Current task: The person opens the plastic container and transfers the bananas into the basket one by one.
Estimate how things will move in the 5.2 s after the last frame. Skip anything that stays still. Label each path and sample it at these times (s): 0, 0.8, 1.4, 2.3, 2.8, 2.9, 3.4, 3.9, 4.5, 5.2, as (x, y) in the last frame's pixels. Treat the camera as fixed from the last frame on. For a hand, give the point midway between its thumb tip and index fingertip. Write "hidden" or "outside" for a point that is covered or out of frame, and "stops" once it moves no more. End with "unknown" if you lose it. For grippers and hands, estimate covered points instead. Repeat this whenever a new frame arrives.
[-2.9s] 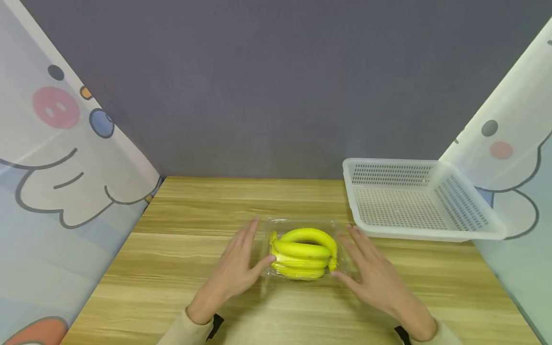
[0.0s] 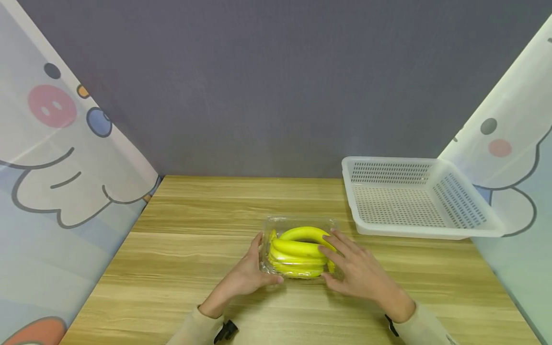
right hand: (322, 265) (322, 262) (322, 261) (322, 258) (322, 255) (322, 255) (324, 252) (325, 245) (326, 240) (330, 231)

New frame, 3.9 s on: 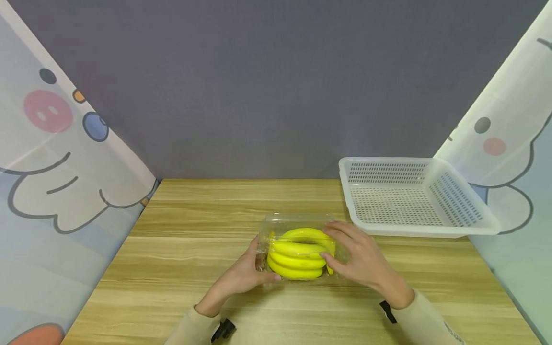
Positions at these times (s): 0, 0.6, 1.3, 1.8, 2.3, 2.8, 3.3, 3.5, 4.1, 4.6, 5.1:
right hand: (323, 246) (324, 240) (328, 231) (327, 225) (327, 215) (326, 206) (326, 197) (326, 193) (324, 184) (323, 179) (322, 176)

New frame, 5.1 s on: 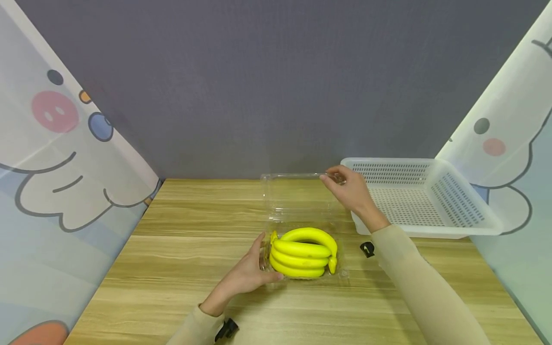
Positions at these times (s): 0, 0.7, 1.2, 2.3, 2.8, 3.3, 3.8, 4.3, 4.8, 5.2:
right hand: (324, 176) (328, 170) (332, 169) (321, 183) (317, 193) (317, 207) (312, 220) (309, 232) (304, 245) (302, 255)

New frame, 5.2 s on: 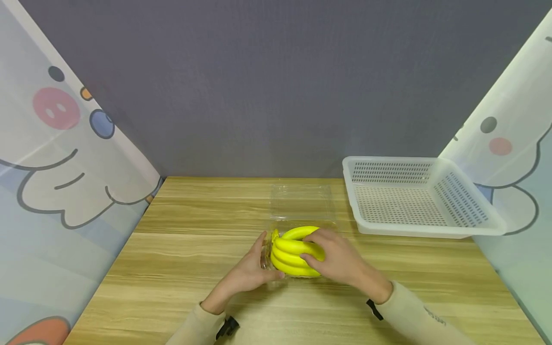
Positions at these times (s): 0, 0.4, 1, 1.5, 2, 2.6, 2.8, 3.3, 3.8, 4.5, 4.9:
bunch of three yellow bananas: (300, 258) (300, 258) (301, 258) (301, 257) (302, 257) (301, 256) (301, 256) (302, 254) (302, 254) (302, 250) (304, 246)
right hand: (303, 254) (300, 256) (297, 257) (293, 258) (292, 259) (293, 257) (293, 256) (294, 254) (294, 254) (295, 249) (298, 246)

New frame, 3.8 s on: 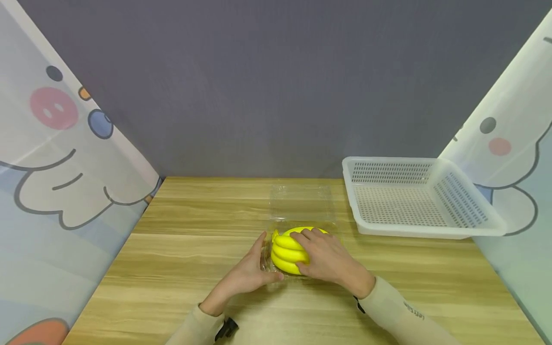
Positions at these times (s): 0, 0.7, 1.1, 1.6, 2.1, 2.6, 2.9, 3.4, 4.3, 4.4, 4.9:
bunch of three yellow bananas: (302, 255) (302, 251) (304, 246) (305, 243) (306, 237) (313, 227) (318, 221) (327, 211) (351, 201) (354, 200) (368, 195)
right hand: (294, 254) (294, 250) (297, 246) (301, 242) (305, 236) (313, 225) (318, 218) (328, 210) (354, 197) (356, 196) (373, 191)

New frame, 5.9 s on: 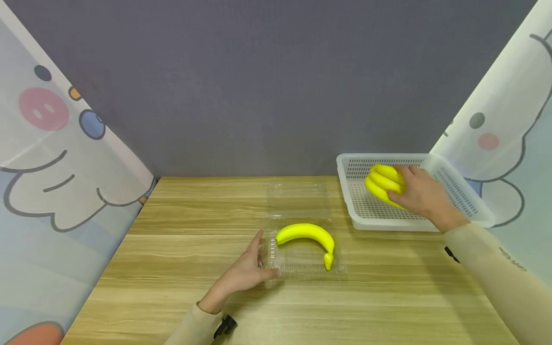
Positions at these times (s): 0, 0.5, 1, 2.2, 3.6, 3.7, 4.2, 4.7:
bunch of three yellow bananas: (391, 187) (407, 188) (417, 194) (423, 201) (428, 201) stops
right hand: (397, 180) (416, 180) (427, 185) (434, 198) (419, 182) (417, 182) (402, 181) (393, 185)

